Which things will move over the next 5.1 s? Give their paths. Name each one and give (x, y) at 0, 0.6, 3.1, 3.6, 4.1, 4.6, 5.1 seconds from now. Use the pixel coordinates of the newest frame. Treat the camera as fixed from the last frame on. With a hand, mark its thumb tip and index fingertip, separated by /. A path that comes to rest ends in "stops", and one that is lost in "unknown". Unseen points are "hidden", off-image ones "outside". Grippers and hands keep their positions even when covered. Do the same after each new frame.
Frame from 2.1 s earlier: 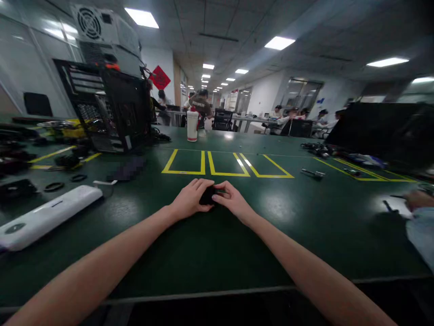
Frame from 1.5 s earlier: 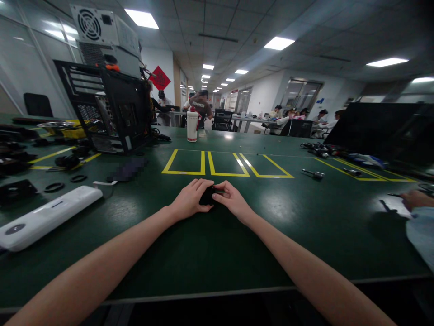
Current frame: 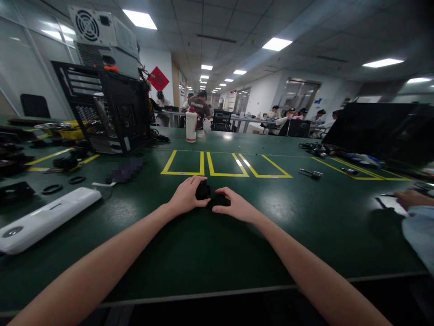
black ring cap: (220, 201) (224, 195) (156, 253) (214, 191) stops
right hand: (215, 209)/(215, 193) (221, 202)/(220, 190) (151, 258)/(154, 227) (214, 194)/(213, 183) (214, 197)/(211, 184) (215, 197)/(214, 185) (217, 197)/(215, 186)

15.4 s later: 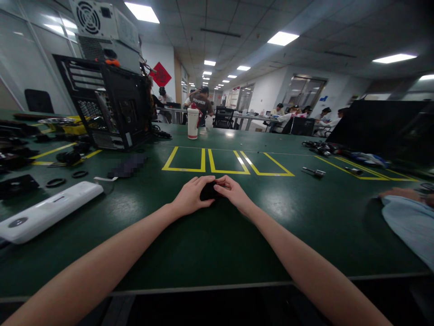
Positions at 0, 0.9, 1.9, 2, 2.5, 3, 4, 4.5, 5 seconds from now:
right hand: (216, 187)/(215, 184) (215, 193)/(214, 183) (216, 188)/(215, 182) (216, 189)/(215, 182) (216, 188)/(215, 181) (216, 187)/(215, 182) (216, 188)/(215, 183) (216, 190)/(216, 184) (214, 196)/(216, 183)

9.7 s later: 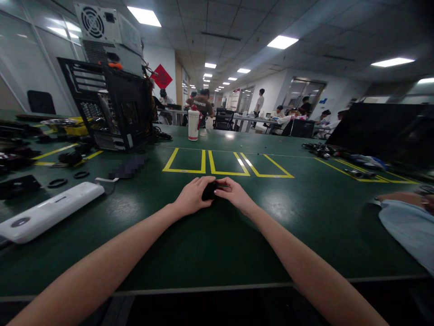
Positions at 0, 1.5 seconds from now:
left hand: (211, 200)/(217, 180) (210, 192)/(206, 177)

